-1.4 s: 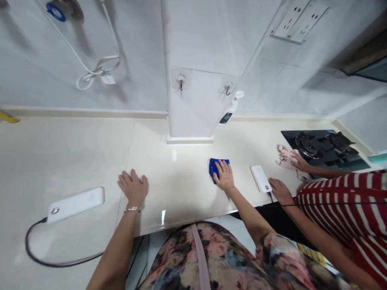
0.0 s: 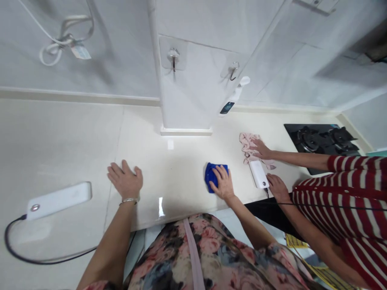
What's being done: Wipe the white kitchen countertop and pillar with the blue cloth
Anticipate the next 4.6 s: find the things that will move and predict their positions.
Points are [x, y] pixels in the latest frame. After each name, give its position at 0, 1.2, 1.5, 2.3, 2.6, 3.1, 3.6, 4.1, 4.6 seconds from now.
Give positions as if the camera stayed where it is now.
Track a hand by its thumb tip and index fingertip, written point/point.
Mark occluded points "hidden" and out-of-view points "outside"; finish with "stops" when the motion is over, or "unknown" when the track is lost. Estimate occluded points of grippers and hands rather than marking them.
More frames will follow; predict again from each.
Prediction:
blue cloth: [216, 176] [176, 201] [211, 198] [181, 197] [159, 202] [216, 200] [176, 181] [158, 148] [190, 146]
right hand: [211, 181]/[212, 169] [169, 215]/[170, 196] [205, 204]/[207, 189] [171, 207]/[176, 189] [151, 218]/[152, 197] [211, 212]/[210, 197] [170, 192]/[171, 175] [150, 156]/[152, 142] [186, 151]/[187, 140]

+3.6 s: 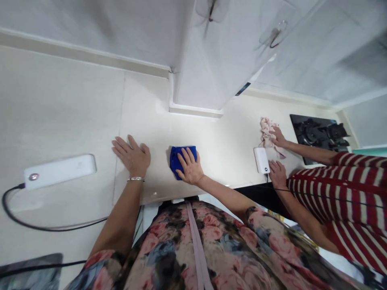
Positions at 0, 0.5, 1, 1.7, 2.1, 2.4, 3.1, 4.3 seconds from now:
blue cloth: [183, 160] [165, 125] [198, 126] [173, 140] [147, 114] [151, 90] [138, 125] [106, 110]
left hand: [145, 146]/[129, 135] [144, 146]/[128, 136] [142, 146]/[127, 136] [140, 146]/[126, 137] [140, 147]/[126, 138] [139, 149]/[126, 139] [136, 146]/[125, 138] [127, 113]/[116, 99]
right hand: [176, 171]/[177, 154] [157, 133]/[158, 118] [194, 131]/[195, 120] [166, 149]/[169, 134] [139, 121]/[140, 106] [142, 95]/[147, 84] [130, 135]/[129, 117] [196, 176]/[192, 168]

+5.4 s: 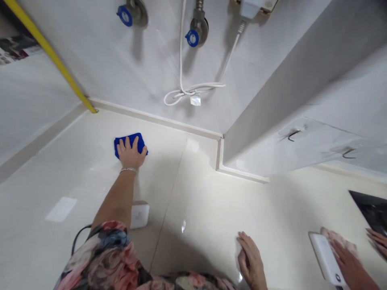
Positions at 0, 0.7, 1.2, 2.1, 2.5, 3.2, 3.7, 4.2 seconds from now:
blue cloth: [130, 146] [134, 138] [169, 137] [193, 154] [142, 159] [80, 184] [31, 211] [14, 224]
left hand: [145, 147]/[137, 137] [151, 135]/[138, 128] [183, 138]/[173, 128] [202, 163]/[200, 150] [155, 162]/[149, 150] [102, 181]/[82, 174] [61, 200]/[36, 196] [51, 208]/[19, 209]

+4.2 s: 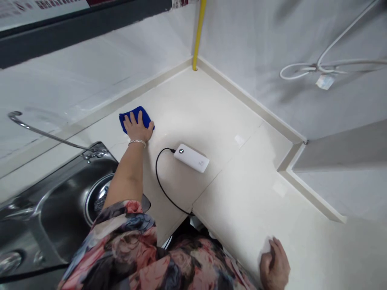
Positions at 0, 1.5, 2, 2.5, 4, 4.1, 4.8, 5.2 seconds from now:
blue cloth: [135, 120] [165, 115] [216, 117] [245, 145] [254, 157] [251, 158] [253, 178] [258, 162]
left hand: [152, 122]/[139, 113] [182, 116]/[166, 108] [232, 123]/[220, 112] [259, 159]/[251, 141] [269, 164]/[264, 148] [265, 166]/[260, 149] [265, 185]/[267, 170] [271, 169]/[276, 160]
right hand: [266, 254]/[270, 240] [266, 250]/[268, 238] [269, 247]/[272, 233] [265, 242]/[270, 229] [264, 241]/[272, 229] [262, 242]/[271, 230] [265, 247]/[267, 231] [265, 248]/[270, 233]

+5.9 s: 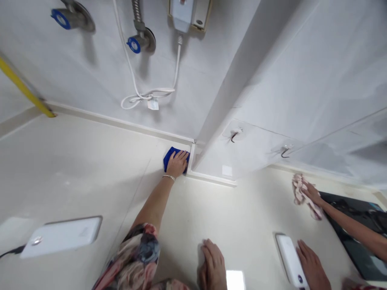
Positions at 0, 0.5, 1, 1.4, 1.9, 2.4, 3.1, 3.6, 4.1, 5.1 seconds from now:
blue cloth: [176, 160] [178, 151] [177, 158] [173, 172] [172, 195] [185, 224] [190, 192] [191, 191] [177, 206] [167, 186]
left hand: [185, 160]/[189, 154] [188, 151]/[191, 146] [186, 159]/[189, 153] [183, 173]/[186, 166] [184, 196]/[188, 186] [196, 228]/[201, 213] [201, 196]/[205, 185] [203, 197]/[205, 183] [186, 212]/[192, 196] [179, 184]/[177, 173]

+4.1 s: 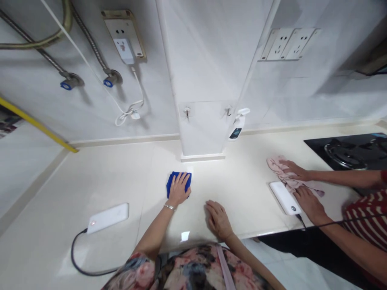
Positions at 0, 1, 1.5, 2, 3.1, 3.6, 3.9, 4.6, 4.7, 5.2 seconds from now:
blue cloth: [179, 184] [168, 174] [169, 162] [171, 153] [170, 149] [169, 167] [173, 180] [176, 217] [172, 223] [148, 219]
left hand: [187, 187]/[189, 174] [176, 169]/[173, 163] [178, 159]/[176, 153] [178, 149]/[175, 146] [178, 146]/[177, 143] [178, 163]/[177, 159] [183, 177]/[182, 172] [188, 217]/[188, 207] [185, 222]/[185, 212] [160, 212]/[159, 205]

